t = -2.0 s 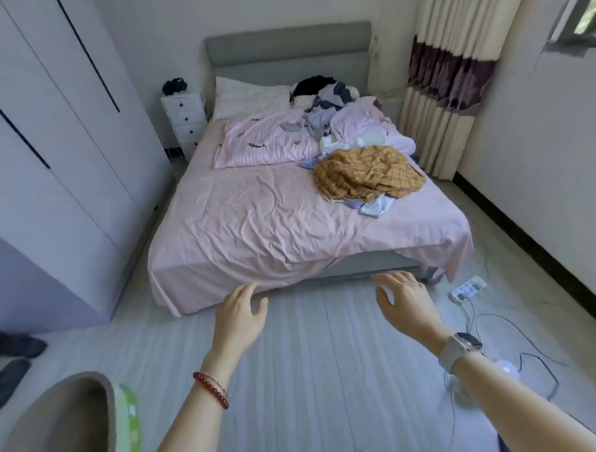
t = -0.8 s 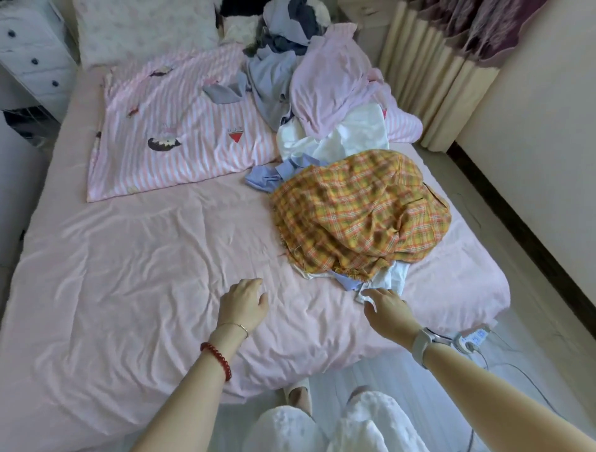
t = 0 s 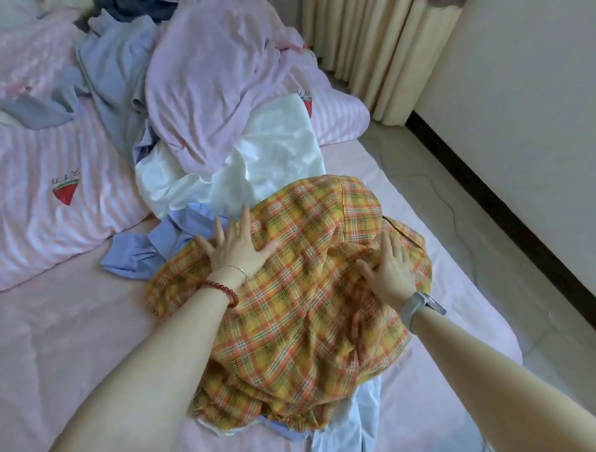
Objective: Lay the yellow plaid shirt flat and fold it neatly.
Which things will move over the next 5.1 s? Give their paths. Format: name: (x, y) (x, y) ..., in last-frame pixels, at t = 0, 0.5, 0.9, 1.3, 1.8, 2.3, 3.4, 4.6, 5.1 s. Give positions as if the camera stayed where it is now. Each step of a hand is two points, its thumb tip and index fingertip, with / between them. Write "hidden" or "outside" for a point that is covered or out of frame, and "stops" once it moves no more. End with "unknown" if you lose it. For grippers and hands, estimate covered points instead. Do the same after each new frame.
yellow plaid shirt: (303, 294) (315, 315) (314, 314) (324, 324) (307, 327) (150, 403) outside hidden hidden
left hand: (276, 239)/(243, 204) (246, 351)/(240, 359) (313, 267)/(286, 230) (311, 325)/(331, 289) (263, 342)/(263, 324) outside unknown
right hand: (358, 258)/(384, 229) (352, 353)/(352, 347) (376, 256)/(389, 241) (337, 362)/(330, 355) (369, 343)/(362, 320) (101, 366)/(119, 358) unknown

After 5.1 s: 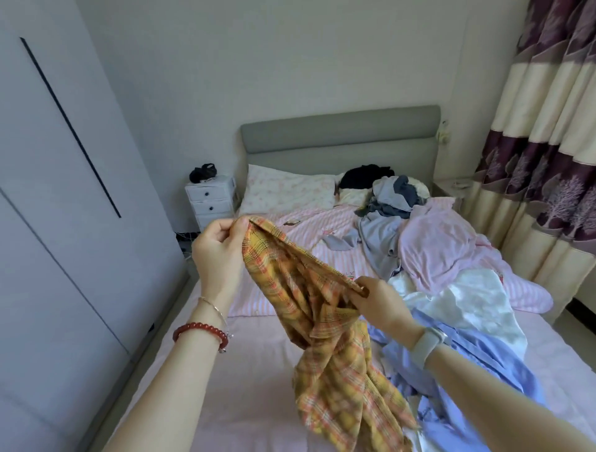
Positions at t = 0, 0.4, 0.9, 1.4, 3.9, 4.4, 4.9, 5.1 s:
yellow plaid shirt: (331, 345) (277, 316) (278, 399) outside hidden (289, 388) (316, 354) (322, 346)
left hand: (245, 217)/(246, 226) (158, 196)/(159, 210) (122, 271)/(128, 278) unknown
right hand: (347, 290)/(354, 300) (343, 230)/(343, 231) (403, 255)/(376, 244) outside unknown

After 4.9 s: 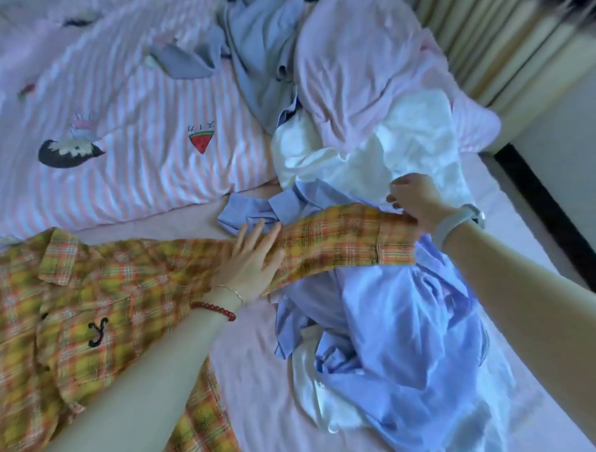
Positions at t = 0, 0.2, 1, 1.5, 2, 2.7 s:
yellow plaid shirt: (102, 345) (118, 320) (131, 330) (64, 445) outside outside
left hand: (282, 247)/(279, 220) (287, 226)/(288, 209) (295, 239)/(283, 214) unknown
right hand: (391, 189)/(384, 188) (377, 224)/(395, 212) (402, 234)/(409, 206) outside/(246, 441) outside outside

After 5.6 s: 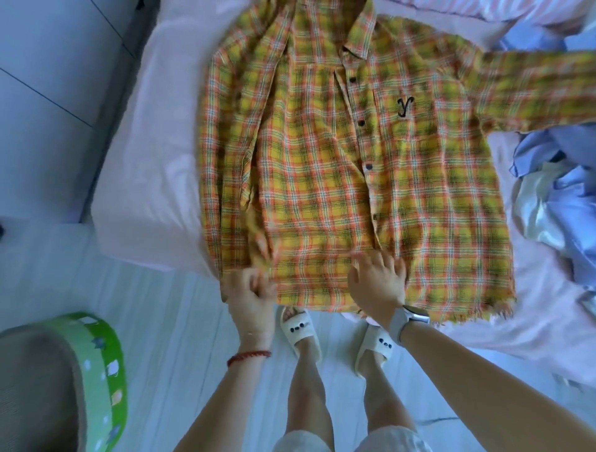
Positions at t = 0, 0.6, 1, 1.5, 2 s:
yellow plaid shirt: (359, 163) (353, 163) (347, 157) (333, 153) (299, 149)
left hand: (264, 274)/(263, 280) (233, 241)/(228, 255) (106, 234)/(117, 233) (79, 234)/(84, 234) (118, 260)/(126, 258)
right hand: (352, 266)/(353, 255) (272, 243)/(273, 217) (276, 238)/(276, 230) (202, 184)/(213, 192) (131, 173)/(132, 194)

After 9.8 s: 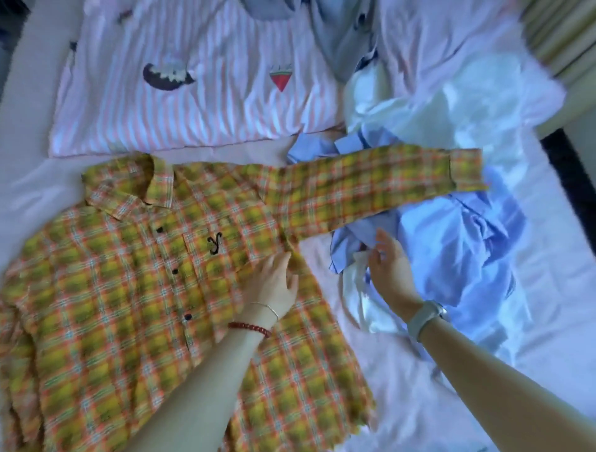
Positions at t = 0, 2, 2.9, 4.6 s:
yellow plaid shirt: (186, 317) (165, 322) (75, 344) (173, 321)
left hand: (295, 272)/(289, 249) (14, 377)/outside outside unknown
right hand: (374, 252)/(376, 234) (134, 342)/(141, 317) outside (205, 345)/(210, 350)

